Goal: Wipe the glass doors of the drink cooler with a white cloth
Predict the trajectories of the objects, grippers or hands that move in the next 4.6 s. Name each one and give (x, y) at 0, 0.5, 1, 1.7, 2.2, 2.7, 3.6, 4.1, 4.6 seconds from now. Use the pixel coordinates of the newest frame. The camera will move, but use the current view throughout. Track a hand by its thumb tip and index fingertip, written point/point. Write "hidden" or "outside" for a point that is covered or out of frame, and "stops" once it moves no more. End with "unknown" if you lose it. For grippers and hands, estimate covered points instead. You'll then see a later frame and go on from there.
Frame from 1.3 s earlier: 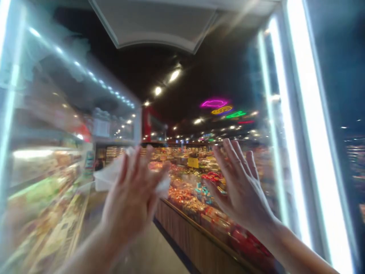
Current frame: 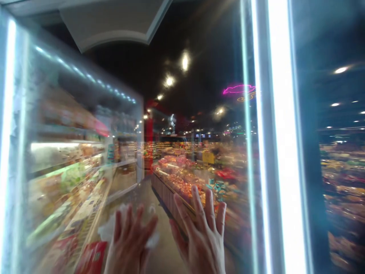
white cloth: (128, 227) (101, 238) (41, 203) (33, 195) (83, 194) (121, 206) (58, 229) (52, 200) (70, 133)
left hand: (146, 216)/(152, 197) (118, 233)/(127, 214) (63, 207)/(58, 188) (57, 195)/(39, 175) (103, 211)/(104, 192) (138, 224)/(148, 205) (78, 222)/(72, 201) (77, 199)/(75, 175) (96, 150)/(96, 127)
right hand: (179, 216)/(177, 196) (149, 214)/(147, 196) (125, 208)/(117, 193) (119, 213)/(109, 198) (172, 217)/(176, 196) (179, 224)/(180, 204) unknown

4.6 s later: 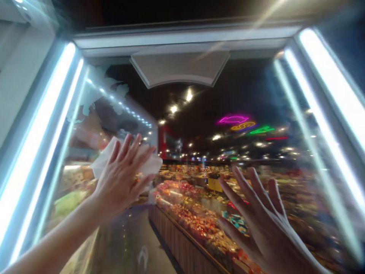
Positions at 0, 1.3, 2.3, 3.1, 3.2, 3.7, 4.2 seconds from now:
white cloth: (127, 161) (219, 118) (217, 130) (152, 127) (142, 139) (152, 96) (228, 138)
left hand: (153, 183)/(155, 155) (249, 137)/(239, 125) (153, 138)/(152, 122) (123, 143)/(123, 122) (121, 143)/(122, 122) (112, 144)/(111, 121) (173, 171)/(174, 139)
right hand: (228, 215)/(229, 186) (319, 272)/(289, 223) (206, 165)/(200, 136) (151, 159)/(147, 122) (141, 168)/(133, 131) (125, 127)/(135, 100) (217, 173)/(223, 130)

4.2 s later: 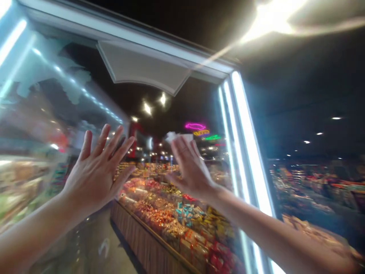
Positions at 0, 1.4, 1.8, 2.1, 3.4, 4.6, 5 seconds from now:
white cloth: (180, 142) (180, 203) (137, 201) (122, 200) outside outside outside
left hand: (131, 168)/(135, 139) outside/(98, 255) outside/(59, 255) outside/(32, 259) outside/(188, 273) outside outside
right hand: (169, 170)/(177, 135) outside/(162, 223) outside/(103, 236) outside/(92, 225) outside outside outside

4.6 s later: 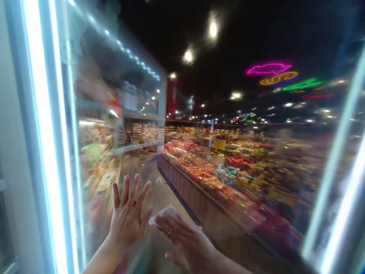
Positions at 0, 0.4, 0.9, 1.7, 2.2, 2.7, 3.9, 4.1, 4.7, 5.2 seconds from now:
white cloth: (167, 218) (120, 200) (92, 105) (168, 34) (227, 115) outside (184, 44) (163, 88) (261, 124) (223, 212)
left hand: (146, 204)/(149, 184) (106, 200)/(99, 181) (103, 170)/(82, 150) (137, 163)/(125, 139) (204, 164)/(210, 137) (238, 167)/(257, 140) (149, 141)/(143, 113) (140, 146)/(132, 119) (146, 187)/(144, 164) (176, 212)/(183, 190)
right hand: (165, 242)/(158, 213) (113, 225)/(103, 200) (95, 144)/(81, 118) (156, 95)/(153, 52) (234, 151)/(232, 104) (286, 92)/(316, 32) (173, 96)/(175, 49) (167, 124)/(156, 83) (213, 154)/(248, 126) (207, 237)/(219, 201)

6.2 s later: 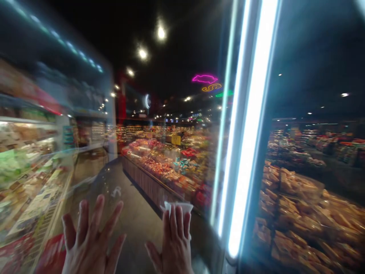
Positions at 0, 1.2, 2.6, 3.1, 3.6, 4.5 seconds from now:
white cloth: (177, 210) (63, 246) (217, 164) (182, 161) (182, 116) (24, 132)
left hand: (113, 231)/(120, 205) outside unknown
right hand: (147, 225)/(165, 198) (46, 257)/(41, 233) (193, 199)/(214, 177) (165, 193)/(181, 151) (153, 162)/(168, 122) (26, 192)/(13, 132)

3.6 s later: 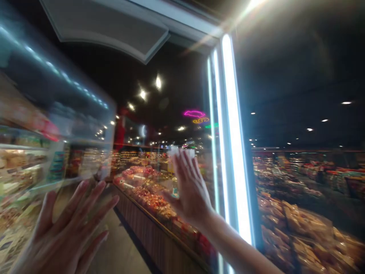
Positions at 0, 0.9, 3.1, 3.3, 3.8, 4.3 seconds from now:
white cloth: (182, 155) (39, 168) (201, 229) outside (146, 263) outside
left hand: (109, 232)/(116, 198) outside outside outside outside outside
right hand: (156, 199)/(170, 160) (18, 237)/(30, 169) (163, 269)/(186, 240) outside outside outside

